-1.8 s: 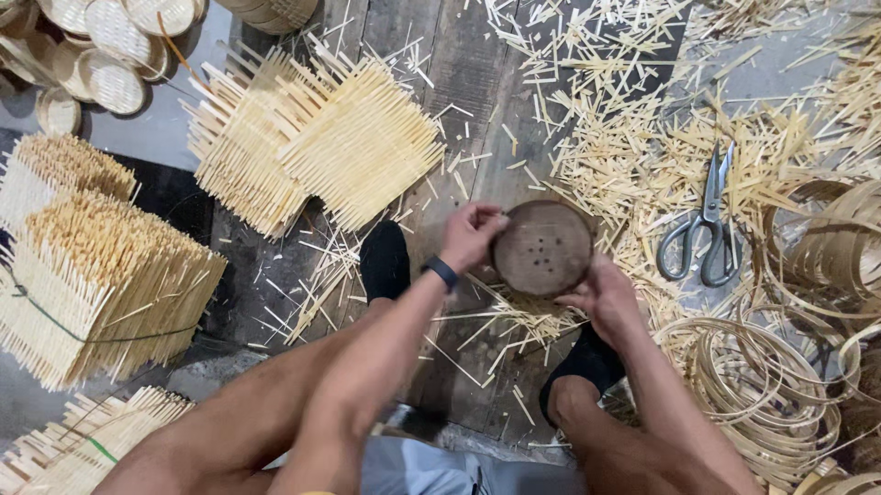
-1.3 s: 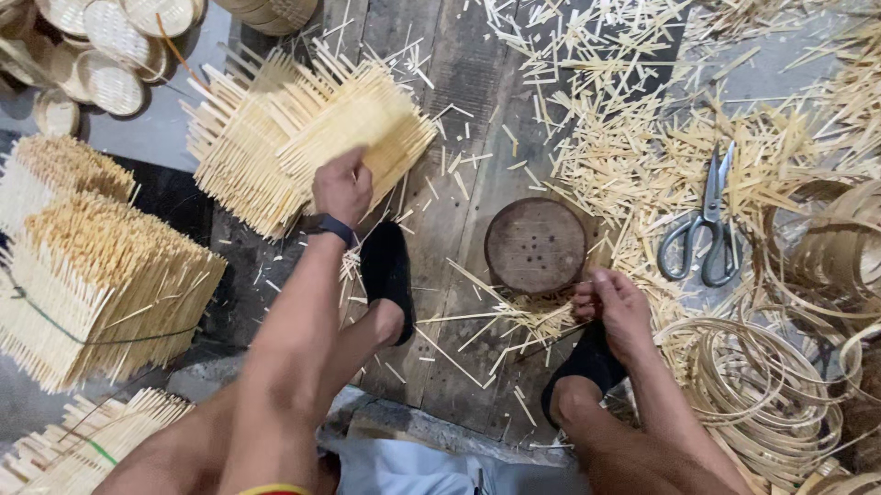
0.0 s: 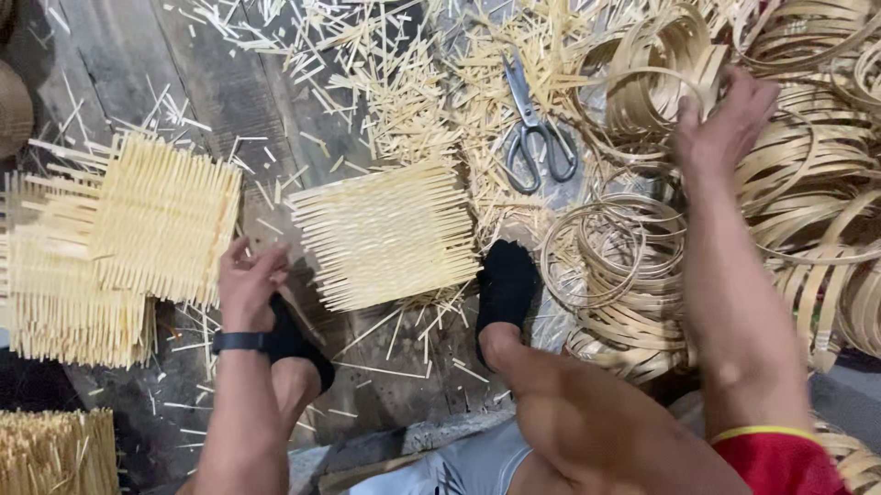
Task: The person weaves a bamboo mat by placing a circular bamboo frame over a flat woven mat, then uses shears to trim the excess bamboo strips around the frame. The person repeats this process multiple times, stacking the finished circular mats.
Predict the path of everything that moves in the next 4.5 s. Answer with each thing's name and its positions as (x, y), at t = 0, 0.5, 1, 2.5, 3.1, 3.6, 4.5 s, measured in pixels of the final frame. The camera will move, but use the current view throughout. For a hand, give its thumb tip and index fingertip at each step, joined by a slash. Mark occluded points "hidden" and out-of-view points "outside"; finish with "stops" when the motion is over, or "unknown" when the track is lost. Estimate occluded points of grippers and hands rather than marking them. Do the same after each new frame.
bamboo hoop: hidden (652, 100) (414, 266) (391, 223) (397, 233) (400, 229) (381, 231)
left hand: (282, 248)/(251, 234) (410, 173)/(394, 138) (320, 214)/(328, 247) (343, 226)/(331, 223) (348, 234)/(338, 231) (369, 183)/(373, 177) (381, 203)/(363, 180)
right hand: (689, 110)/(714, 84) (635, 91)/(639, 92) (464, 162)/(464, 210) (431, 208)/(435, 195) (435, 213)/(440, 202) (379, 289)/(363, 241) (444, 109)/(434, 121)

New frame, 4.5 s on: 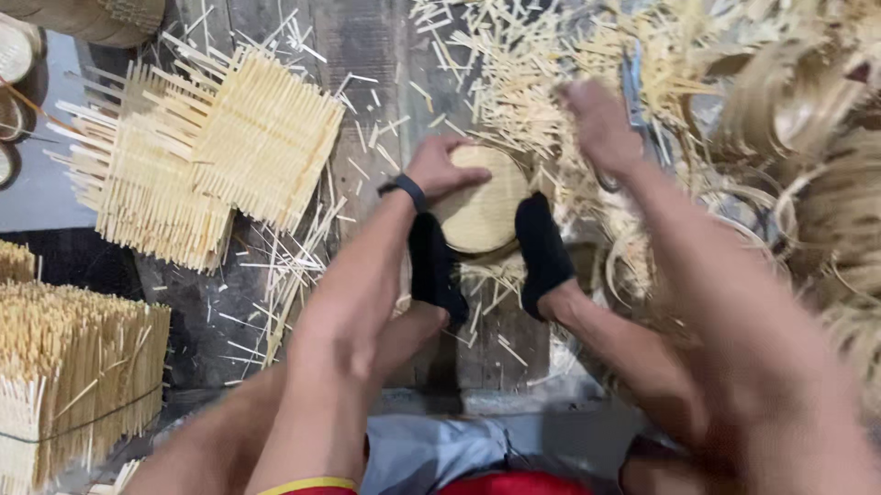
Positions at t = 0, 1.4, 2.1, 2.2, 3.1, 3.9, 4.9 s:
metal shears with gray handles: (632, 96) (561, 241) (576, 194) (571, 190) (558, 184) stops
woven bamboo mat: (479, 199) (495, 197) (499, 202) (501, 202) (507, 197) (494, 199) (495, 192)
bamboo hoop: (478, 198) (488, 198) (496, 206) (498, 207) (500, 204) (489, 207) (487, 199)
left hand: (486, 171)/(472, 147) (498, 223)/(470, 173) (505, 237)/(491, 177) (507, 233)/(496, 174) (508, 241)/(507, 171) (494, 246)/(492, 179) (505, 235)/(479, 166)
right hand: (574, 89)/(555, 102) (548, 228)/(552, 236) (589, 212)/(614, 196) (579, 211)/(606, 190) (577, 201)/(603, 186) (575, 200)/(592, 183) (577, 198)/(596, 183)

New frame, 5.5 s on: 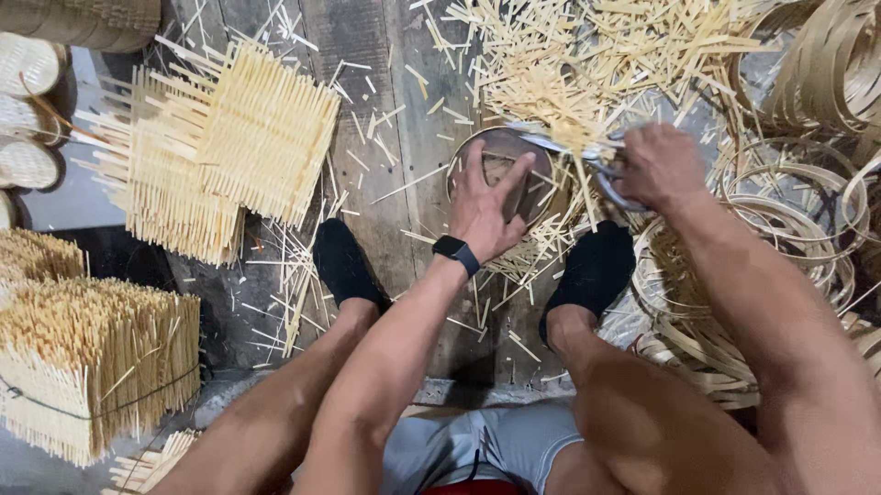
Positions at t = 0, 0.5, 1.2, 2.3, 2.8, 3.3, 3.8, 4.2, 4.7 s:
round wooden mold with block handle: (502, 177) (507, 179) (522, 191) (518, 171) (548, 197) (585, 197) (601, 230) (521, 186) (536, 178)
metal shears with gray handles: (589, 153) (624, 136) (685, 100) stops
woven bamboo mat: (502, 177) (506, 180) (523, 190) (516, 174) (527, 172) (459, 162) outside outside outside
bamboo hoop: (502, 177) (506, 180) (523, 190) (516, 174) (527, 172) (459, 162) outside outside outside
woven bamboo mat: (267, 132) (267, 132) (267, 132) (267, 132) (267, 132) (267, 132) (267, 132) (267, 132) (186, 101)
left hand: (516, 222)/(529, 155) (517, 212)/(519, 138) (515, 139)/(511, 134) (489, 206)/(497, 211) (517, 187)/(515, 155) (500, 210)/(490, 179) (353, 40)/(359, 17) (359, 122)/(306, 64) (234, 127)/(215, 105)
right hand: (612, 169)/(638, 151) (625, 155)/(649, 154) (559, 176)/(565, 181) (555, 201)/(561, 206) (536, 198)/(561, 166) (620, 206)/(602, 172) (637, 237)/(611, 222) (558, 197)/(546, 192) (572, 204)/(572, 191)

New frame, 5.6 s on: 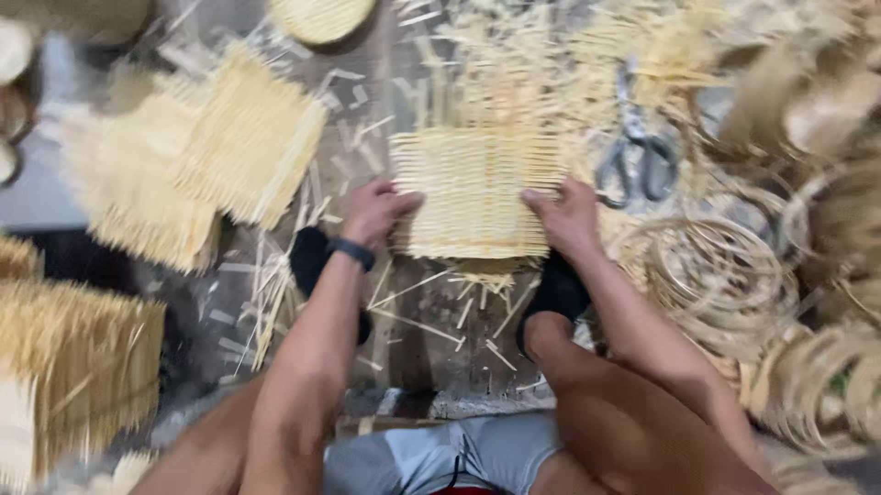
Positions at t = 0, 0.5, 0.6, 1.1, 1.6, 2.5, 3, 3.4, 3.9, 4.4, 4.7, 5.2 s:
bamboo hoop: hidden hidden hidden outside outside (593, 387) (551, 217) (528, 203) (500, 208) (477, 165) (477, 163) (480, 158)
left hand: (414, 200)/(407, 191) (374, 176)/(357, 164) (357, 175)/(340, 161) (540, 162)/(529, 130) (582, 150)/(605, 148) (501, 173)/(526, 278) (404, 134)/(456, 147) (450, 104)/(454, 142) (436, 109)/(427, 139) (422, 154)/(415, 140) stops
right hand: (521, 197)/(526, 187) (803, 158)/(827, 149) (813, 151)/(822, 148) (860, 176)/(866, 178) (859, 208)/(863, 188) (542, 311)/(550, 292) (688, 108)/(637, 106) (684, 114)/(605, 149) (577, 116)/(555, 171) (529, 155)/(539, 143) stops

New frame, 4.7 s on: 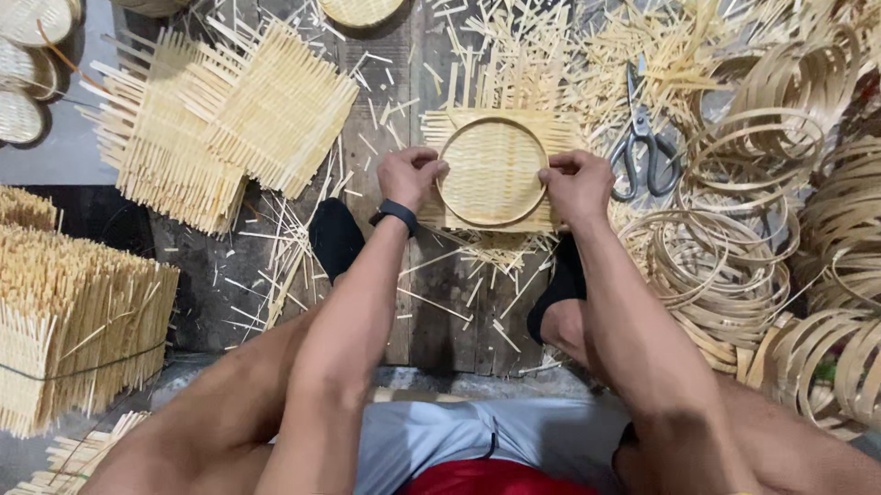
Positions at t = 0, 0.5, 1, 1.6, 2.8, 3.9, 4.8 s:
round wooden mold with block handle: hidden hidden hidden hidden (483, 179) (497, 171) (508, 193)
metal shears with gray handles: (639, 128) (639, 128) (639, 128) (639, 128) (639, 128) (595, 184) (577, 176)
woven bamboo mat: (498, 169) (498, 169) (502, 175) (515, 168) (523, 183) (525, 152) (531, 173)
bamboo hoop: (493, 172) (495, 169) (500, 175) (513, 179) (484, 182) (497, 172) (508, 193)
left hand: (440, 163)/(432, 154) (443, 163)/(435, 156) (450, 165)/(439, 157) (509, 119)/(509, 119) (472, 235)/(487, 221) (522, 208)/(478, 144) (504, 231)/(519, 163)
right hand: (542, 168)/(551, 158) (544, 166)/(551, 161) (548, 171)/(555, 164) (492, 225)/(490, 243) (646, 191)/(661, 198) (584, 209)/(608, 186) (583, 203)/(615, 190)

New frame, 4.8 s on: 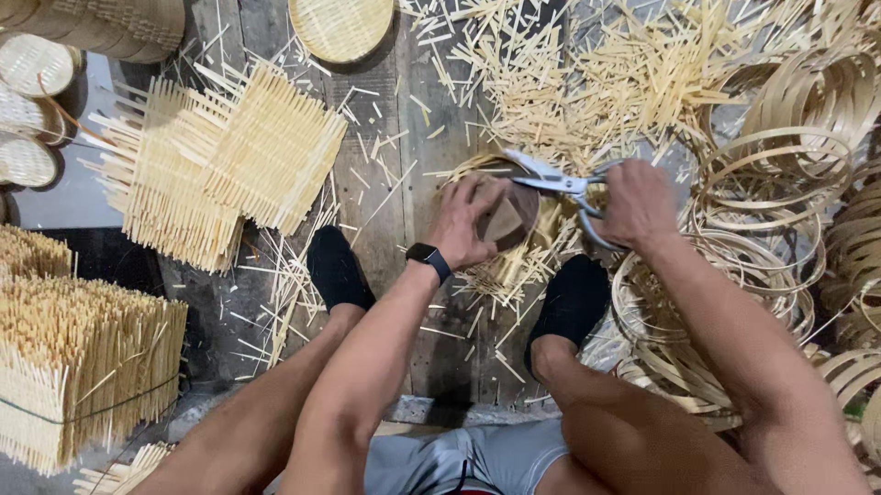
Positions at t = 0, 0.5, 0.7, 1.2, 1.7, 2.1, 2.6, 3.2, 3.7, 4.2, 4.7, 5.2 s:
round wooden mold with block handle: (496, 210) (496, 206) (493, 204) (488, 212) (489, 208) (489, 212) (488, 210) (497, 217) (507, 225) (495, 230) (496, 221) (498, 230)
metal shears with gray handles: (574, 186) (561, 185) (572, 189) (569, 187) (557, 184) (560, 184) (573, 191) (632, 159) (643, 154) stops
woven bamboo mat: (498, 212) (495, 206) (493, 204) (488, 211) (486, 205) (489, 210) (488, 210) (497, 217) (507, 220) (495, 230) (496, 221) (492, 227)
bamboo hoop: (496, 210) (496, 206) (493, 204) (488, 212) (489, 208) (489, 212) (488, 210) (497, 217) (507, 220) (495, 230) (496, 221) (492, 227)
left hand: (493, 249)/(506, 178) (508, 232)/(475, 178) (499, 234)/(476, 184) (486, 242)/(501, 191) (512, 241)/(482, 176) (487, 253)/(510, 190) (496, 248)/(502, 183) (495, 194)/(486, 164) (506, 178)/(501, 173) (452, 225)/(455, 226) (462, 240)/(463, 243) (455, 223)/(451, 217)
right hand: (585, 210)/(621, 194) (578, 212)/(613, 196) (586, 210)/(612, 193) (587, 208)/(621, 187) (573, 206)/(608, 179) (576, 206)/(604, 185) (587, 206)/(610, 192) (603, 196)/(660, 177) (537, 212)/(542, 215) (541, 236)/(546, 238) (541, 243)/(542, 246) (533, 244)/(553, 222)

